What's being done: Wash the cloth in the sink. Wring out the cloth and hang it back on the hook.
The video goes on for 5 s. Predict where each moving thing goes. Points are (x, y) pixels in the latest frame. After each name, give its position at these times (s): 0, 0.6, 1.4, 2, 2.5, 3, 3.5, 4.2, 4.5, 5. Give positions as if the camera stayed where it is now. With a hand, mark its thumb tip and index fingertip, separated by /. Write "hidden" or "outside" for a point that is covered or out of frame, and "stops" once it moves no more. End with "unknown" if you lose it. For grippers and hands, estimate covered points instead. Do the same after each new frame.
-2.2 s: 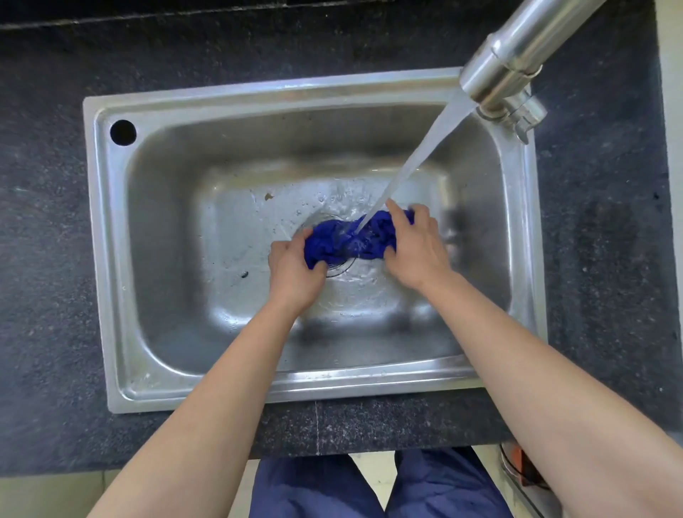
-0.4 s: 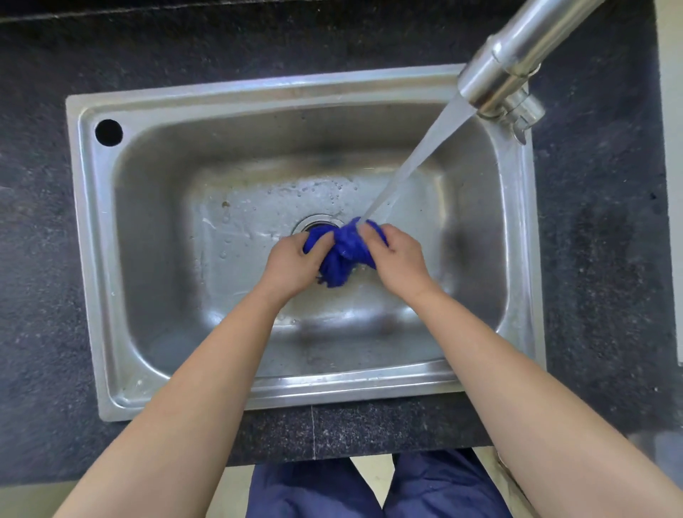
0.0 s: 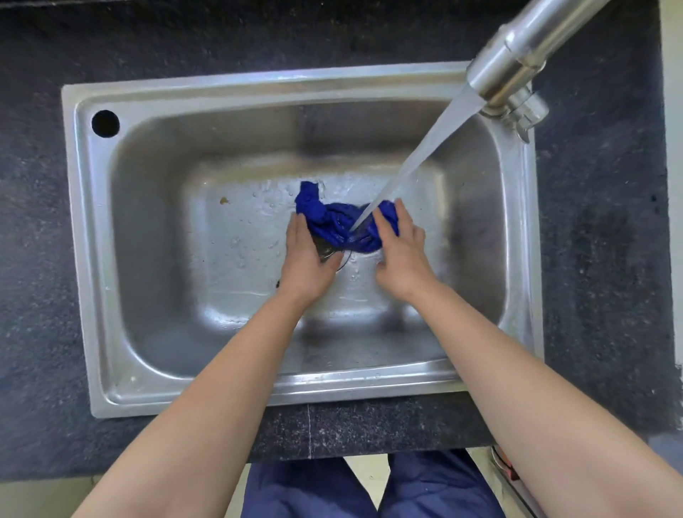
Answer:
blue cloth: (346, 224) (353, 263) (365, 280) (369, 275) (359, 268) (356, 264) (351, 289) (329, 221) (235, 225) (281, 213)
metal faucet handle: (529, 117) (529, 117) (531, 111) (540, 104) (550, 105) stops
left hand: (344, 252)/(312, 215) (329, 267)/(328, 264) (343, 297)/(310, 240) (352, 287)/(326, 245) (333, 283)/(325, 235) (312, 286)/(293, 266) (357, 308)/(344, 273) (216, 218)/(214, 202) (186, 230)/(188, 202) (184, 247)/(168, 230)
right hand: (385, 263)/(380, 209) (371, 281)/(368, 258) (528, 114)/(525, 115) (559, 79)/(540, 101) (381, 280)/(395, 239) (418, 270)/(422, 233) (383, 298)/(381, 290) (440, 250)/(426, 252) (313, 266)/(354, 168) (388, 207)/(377, 200)

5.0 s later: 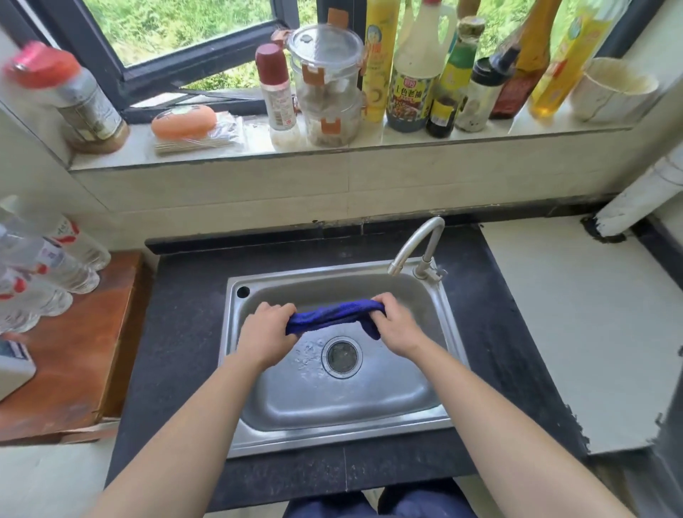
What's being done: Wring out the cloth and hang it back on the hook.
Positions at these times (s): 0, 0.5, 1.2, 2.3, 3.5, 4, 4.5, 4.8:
blue cloth: (335, 315) (356, 326) (320, 339) (340, 335) (348, 336) (344, 315) (338, 325) (339, 336)
left hand: (297, 331)/(291, 325) (332, 353)/(325, 357) (326, 338)/(328, 327) (327, 354)/(326, 349) (328, 319)/(319, 338) (328, 300)/(334, 314) (320, 306)/(321, 328) (323, 312)/(322, 334)
right hand: (374, 310)/(370, 308) (396, 306)/(391, 301) (365, 345)/(356, 311) (358, 339)/(349, 305) (349, 348)/(368, 348) (356, 318)/(353, 295) (335, 311)/(350, 316) (337, 327)/(355, 324)

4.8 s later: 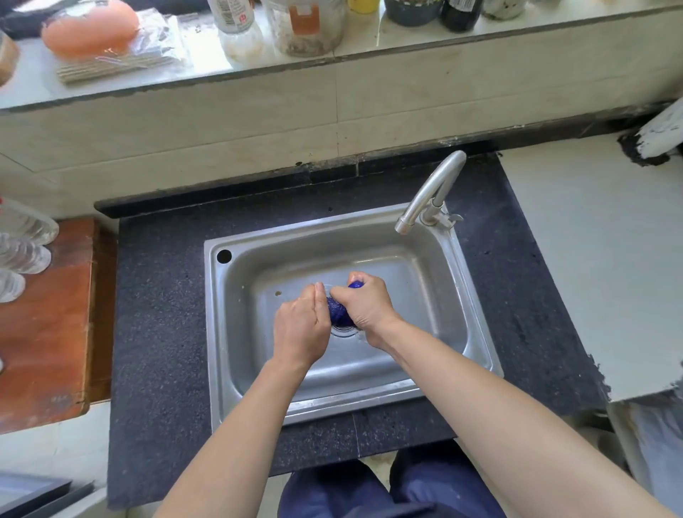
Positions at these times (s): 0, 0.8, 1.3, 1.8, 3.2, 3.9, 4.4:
blue cloth: (339, 310) (336, 289) (315, 270) (313, 280) (332, 303) (336, 296) (329, 294)
left hand: (318, 286)/(319, 308) (306, 277)/(311, 298) (294, 270)/(300, 267) (288, 255)/(282, 261) (338, 317)/(331, 298) (324, 299)/(323, 286) (312, 299)/(310, 291)
right hand: (336, 297)/(357, 294) (337, 259)/(340, 256) (334, 255)/(344, 239) (320, 288)/(321, 258) (354, 295)/(344, 274) (352, 309)/(360, 309) (326, 308)/(335, 286)

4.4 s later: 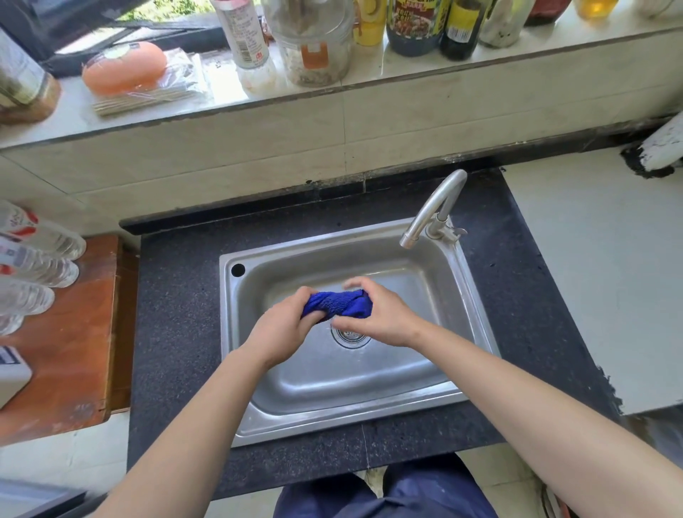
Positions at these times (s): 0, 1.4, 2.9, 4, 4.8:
blue cloth: (338, 305) (337, 337) (416, 293) hidden hidden
left hand: (321, 311)/(319, 303) (323, 307)/(315, 337) (331, 297)/(280, 230) unknown
right hand: (335, 319)/(344, 298) (346, 314)/(357, 336) (384, 274)/(366, 251) unknown

